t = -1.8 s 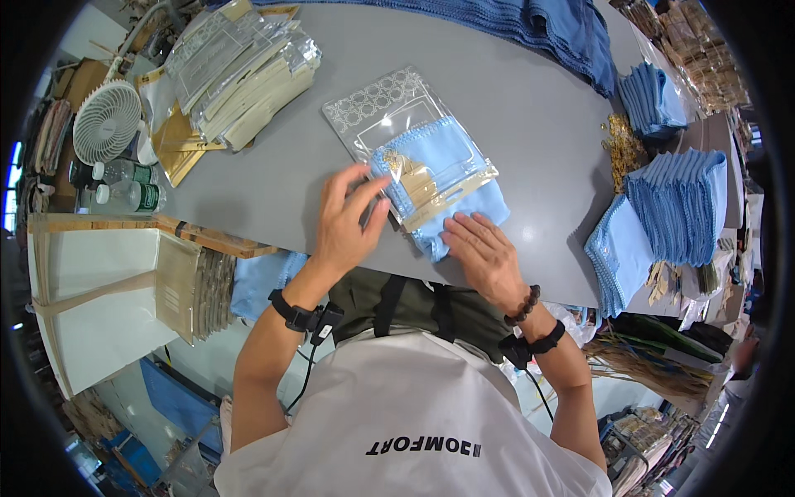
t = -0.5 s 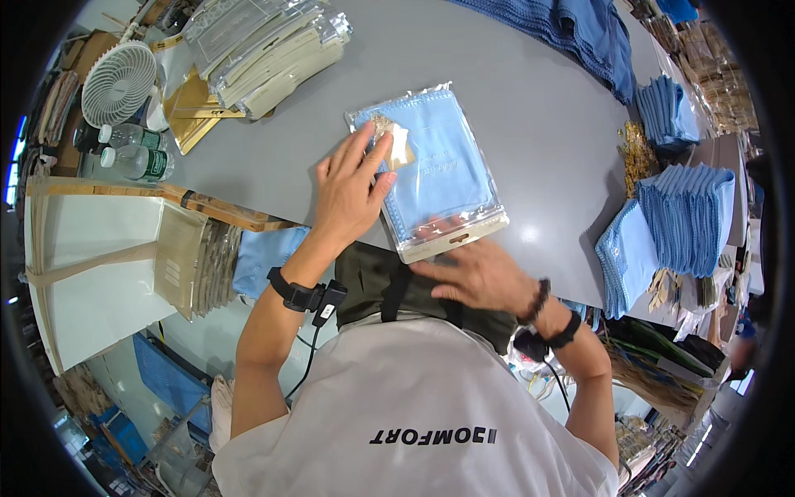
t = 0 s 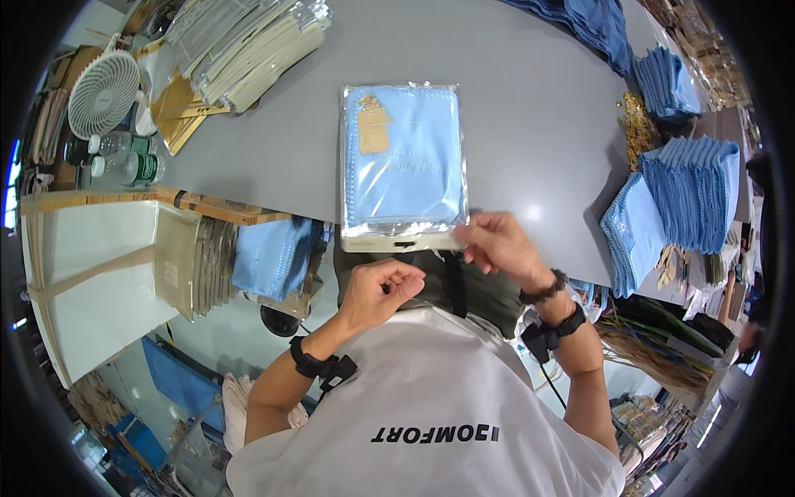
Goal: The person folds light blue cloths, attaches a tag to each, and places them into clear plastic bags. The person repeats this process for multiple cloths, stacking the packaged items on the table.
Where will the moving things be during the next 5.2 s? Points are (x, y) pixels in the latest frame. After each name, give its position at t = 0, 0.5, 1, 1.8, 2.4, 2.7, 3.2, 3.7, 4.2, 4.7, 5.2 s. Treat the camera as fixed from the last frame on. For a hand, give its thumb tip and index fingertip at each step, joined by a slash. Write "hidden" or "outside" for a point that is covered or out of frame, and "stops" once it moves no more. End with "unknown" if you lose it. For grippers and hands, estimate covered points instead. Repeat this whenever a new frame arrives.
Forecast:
clear plastic bag with beige backing: (402, 166) (378, 176) (405, 178) (224, 266) (168, 255) stops
folded light blue cloth: (402, 157) (382, 167) (409, 170) hidden hidden hidden hidden hidden hidden hidden hidden
folded light blue cloth: (636, 230) (636, 230) (636, 230) (636, 230) (636, 230) (636, 230) (636, 230) (636, 230) (636, 230) (619, 229) (639, 230)
left hand: (417, 280)/(415, 277) (396, 250)/(401, 256) (359, 244)/(369, 246) (233, 279)/(242, 268) (213, 236)/(216, 219) (361, 435)/(385, 431) (511, 411)/(570, 398) (407, 168)/(416, 149) (386, 167)/(396, 154) (566, 197)/(556, 190) (619, 204)/(606, 194)
right hand: (455, 226)/(463, 246) (406, 255)/(414, 278) (466, 244)/(461, 255) (454, 255)/(451, 247) (443, 241)/(438, 235) (438, 250)/(431, 242) (470, 227)/(462, 216) (535, 44)/(533, 46) (614, 148)/(614, 145) (638, 259)/(639, 264) (648, 253)/(645, 257)

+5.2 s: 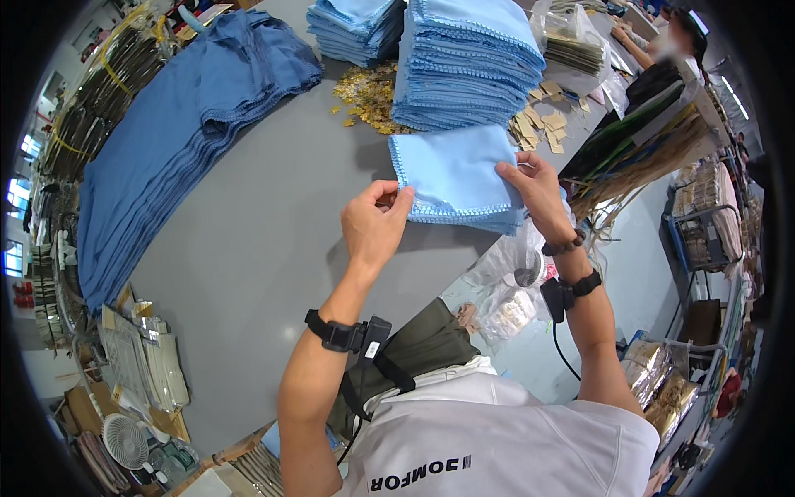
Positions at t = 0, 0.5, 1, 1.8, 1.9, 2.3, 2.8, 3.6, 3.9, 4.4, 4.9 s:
folded light blue cloth: (457, 173) (306, 279) (304, 297) (289, 309) (289, 309) (289, 309) (292, 301) (304, 294) stops
brown paper hang tag: hidden hidden hidden hidden hidden hidden hidden hidden hidden (544, 113) (551, 77)
left hand: (408, 192)/(397, 195) (285, 333)/(284, 331) (294, 351)/(264, 340) (330, 376)/(333, 373) (330, 378)/(332, 376) (319, 370)/(322, 370) (305, 351)/(299, 348) (296, 355)/(294, 351) stops
right hand: (497, 166)/(503, 166) (368, 150)/(367, 143) (348, 121)/(352, 120) (342, 377)/(315, 373) (343, 379)/(317, 376) (334, 369)/(318, 367) (313, 342)/(308, 339) (439, 189)/(436, 185) (527, 123)/(532, 126) (550, 115)/(551, 113) (561, 83)/(556, 78)

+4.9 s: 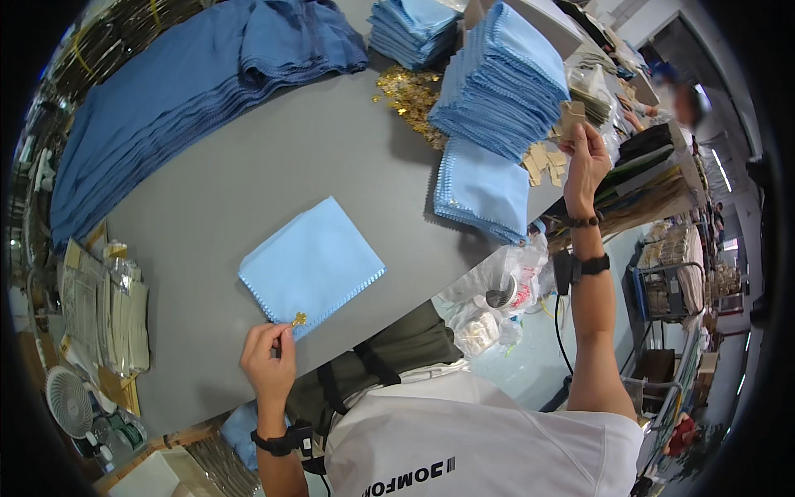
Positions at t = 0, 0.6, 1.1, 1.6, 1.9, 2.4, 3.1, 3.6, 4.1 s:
brown paper hang tag: (571, 119) (339, 242) (321, 243) (319, 257) (320, 257) (314, 262) (308, 259) (306, 261) (301, 267)
left hand: (286, 330)/(285, 327) (294, 326)/(291, 323) (297, 325)/(293, 322) (296, 324)/(292, 320) (294, 326)/(291, 323) (288, 307)/(286, 307) (301, 302)/(295, 303) stops
right hand: (579, 126)/(575, 121) (345, 227)/(334, 215) (305, 294)/(301, 289) (313, 322)/(309, 315) (310, 322)/(309, 317) (319, 326)/(315, 320) (311, 297)/(307, 292) (309, 298)/(305, 294) (306, 301)/(306, 302)

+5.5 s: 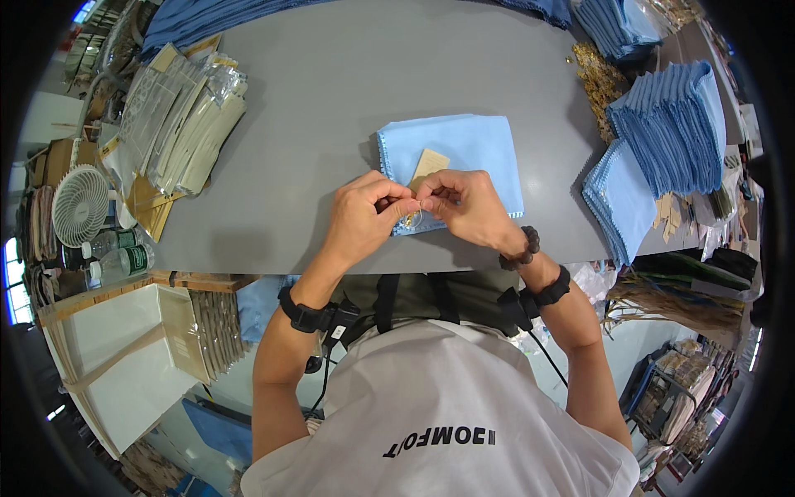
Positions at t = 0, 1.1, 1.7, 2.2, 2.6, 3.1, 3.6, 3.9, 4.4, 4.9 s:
folded light blue cloth: (450, 166) (454, 170) (497, 150) (497, 150) (497, 150) (489, 162) (478, 177) (462, 175) (435, 202) (418, 205)
small gold charm: (407, 221) hidden (451, 167) (451, 167) (451, 167) hidden hidden hidden hidden hidden
brown paper hang tag: (431, 165) (429, 175) (481, 141) (481, 141) (481, 141) (461, 144) (433, 157) hidden hidden hidden
clear plastic bag with beige backing: hidden (156, 108) (257, 148) (304, 155) (331, 132) (346, 100) (355, 132) (349, 152) (334, 159) (325, 151)
left hand: (412, 203)/(408, 194) (152, 165)/(147, 156) (301, 187)/(300, 183) (349, 202)/(346, 195) (355, 208)/(351, 188) (381, 149)/(373, 144) (408, 163)/(399, 169) (391, 103)/(382, 91) (397, 126)/(388, 122) (398, 133)/(387, 127)
right hand: (427, 206)/(420, 200) (418, 229)/(409, 215) (416, 199)/(415, 182) (365, 194)/(373, 192) (405, 199)/(410, 190) (446, 157)/(457, 127) (426, 166)/(429, 139) (400, 183)/(412, 141) (370, 212)/(365, 168) (354, 220)/(340, 182)

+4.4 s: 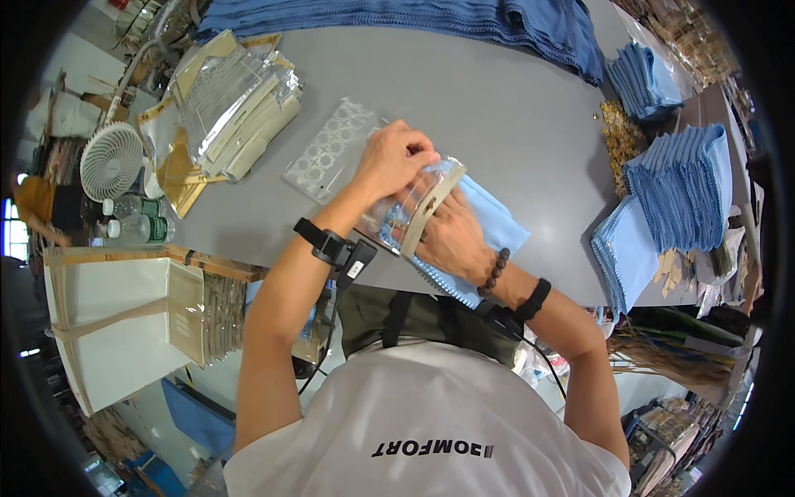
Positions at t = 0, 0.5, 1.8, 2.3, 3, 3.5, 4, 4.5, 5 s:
folded light blue cloth: (460, 231) (443, 232) (434, 190) (428, 191) (395, 166) (351, 173) (359, 187) (384, 199) (361, 219)
small gold charm: hidden hidden (367, 174) (367, 181) (345, 171) (302, 184) (314, 180) (326, 176) (327, 168)
brown paper hang tag: hidden hidden hidden (408, 169) (381, 145) (331, 152) (335, 159) (370, 162) (368, 182)
clear plastic bag with beige backing: (373, 176) (369, 167) (344, 153) (330, 165) (334, 152) (301, 186) (328, 215) (369, 216) (335, 237)
left hand: (434, 156)/(427, 152) (434, 163)/(425, 156) (368, 187)/(362, 165) (372, 217)/(373, 196) (404, 237)/(389, 244) (409, 242)/(397, 236) (348, 214)/(347, 188) (377, 301)/(380, 297) (385, 297)/(393, 297)
right hand: (398, 232)/(400, 191) (382, 236)/(374, 199) (370, 187)/(387, 122) (452, 250)/(439, 235) (431, 205)/(393, 165) (381, 195)/(351, 182) (401, 233)/(364, 213) (456, 234)/(468, 238) (394, 295)/(406, 311)

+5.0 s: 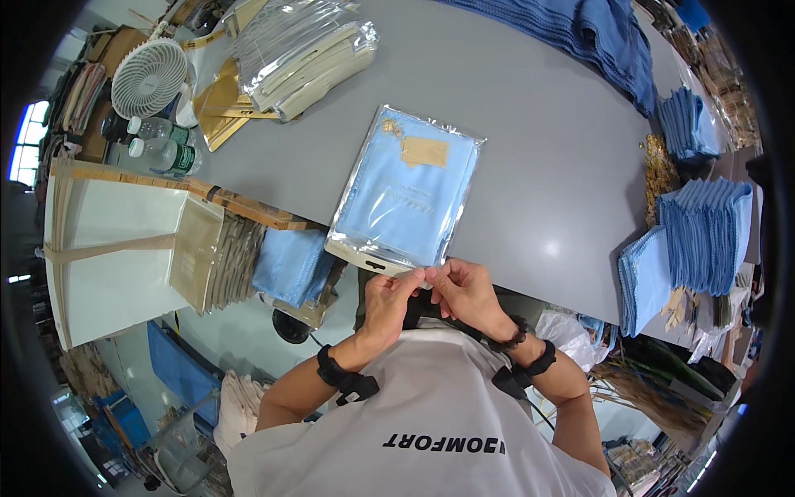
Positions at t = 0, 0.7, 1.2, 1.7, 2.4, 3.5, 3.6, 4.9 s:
folded light blue cloth: (410, 186) (434, 184) hidden hidden hidden hidden hidden hidden
clear plastic bag with beige backing: (405, 193) (434, 191) (371, 230) (192, 254) (192, 246) stops
folded light blue cloth: (646, 277) (646, 277) (646, 277) (646, 277) (648, 277) (629, 278) (626, 274) (542, 217)
left hand: (418, 272)/(424, 273) (390, 256)/(401, 260) (380, 249)/(385, 254) (201, 266)/(221, 263) (390, 190)/(393, 183) (617, 242)/(602, 243) (610, 237)/(596, 235) (492, 236)/(494, 221)
right hand: (428, 271)/(434, 290) (492, 241)/(490, 252) (440, 317)/(433, 297) (501, 279)/(496, 272) (648, 265)/(650, 259) (637, 310)/(633, 301) (635, 303)/(631, 295) (558, 227)/(559, 218)

